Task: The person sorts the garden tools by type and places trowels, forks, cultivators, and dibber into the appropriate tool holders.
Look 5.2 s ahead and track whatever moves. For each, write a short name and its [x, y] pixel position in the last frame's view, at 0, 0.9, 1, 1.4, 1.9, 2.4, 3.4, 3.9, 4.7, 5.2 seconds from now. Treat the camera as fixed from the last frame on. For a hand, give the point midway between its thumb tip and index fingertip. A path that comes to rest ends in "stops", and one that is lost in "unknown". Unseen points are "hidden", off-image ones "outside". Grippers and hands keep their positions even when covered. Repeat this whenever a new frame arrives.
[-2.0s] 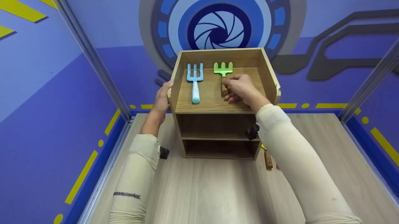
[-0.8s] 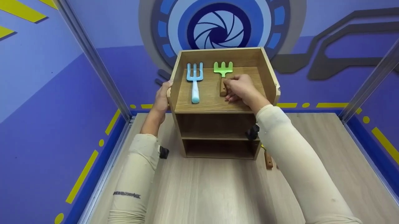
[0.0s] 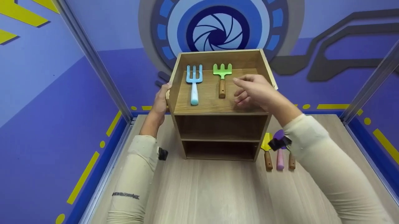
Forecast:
right hand: [236, 84] [291, 87] [295, 90] [301, 105] [304, 123] [303, 139] [299, 159] [293, 159] stops

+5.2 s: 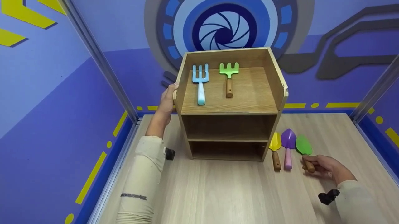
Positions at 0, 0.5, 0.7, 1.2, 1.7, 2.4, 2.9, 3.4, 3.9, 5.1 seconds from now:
green trowel with wooden handle: [305, 153] [304, 153] [304, 153] [301, 152] [302, 146] [310, 129] [308, 118] [309, 111] [307, 103] [265, 92]
right hand: [303, 161] [303, 162] [302, 162] [299, 160] [300, 156] [307, 139] [305, 129] [307, 123] [304, 116] [263, 106]

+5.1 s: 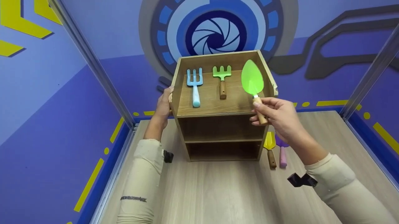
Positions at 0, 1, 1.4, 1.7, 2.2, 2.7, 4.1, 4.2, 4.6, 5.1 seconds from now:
green trowel with wooden handle: [255, 91] [246, 92] [245, 89] [244, 87] [244, 85] stops
right hand: [255, 106] [242, 100] [243, 97] [245, 96] [244, 92] [243, 87] [247, 86] [247, 87] [246, 89] [246, 90]

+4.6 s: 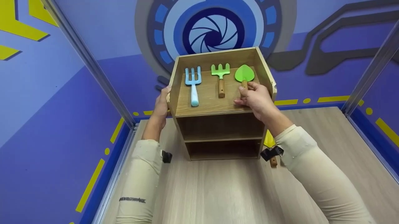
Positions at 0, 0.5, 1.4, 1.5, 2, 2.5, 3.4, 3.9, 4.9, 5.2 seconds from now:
right hand: [245, 87] [245, 88] [247, 101] [249, 107] [280, 122] [294, 130] [294, 145] [298, 150] [284, 154] [284, 154]

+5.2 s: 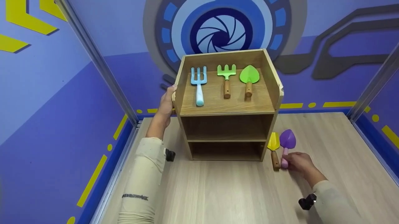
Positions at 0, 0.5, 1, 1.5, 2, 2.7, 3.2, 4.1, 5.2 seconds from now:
purple trowel with pink handle: [286, 148] [288, 150] [287, 152] [288, 153] [288, 151] [292, 142] [293, 132] [288, 118] [242, 136]
right hand: [287, 158] [286, 160] [287, 162] [286, 163] [288, 160] [292, 154] [291, 146] [286, 136] [250, 150]

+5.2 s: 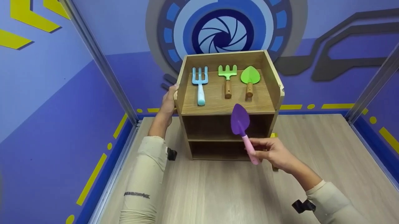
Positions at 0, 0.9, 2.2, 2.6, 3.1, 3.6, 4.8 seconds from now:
purple trowel with pink handle: [244, 134] [228, 145] [219, 143] [215, 142] [214, 139] [213, 137] [212, 134]
right hand: [250, 150] [236, 160] [223, 156] [221, 154] [217, 150] [216, 149] [214, 148]

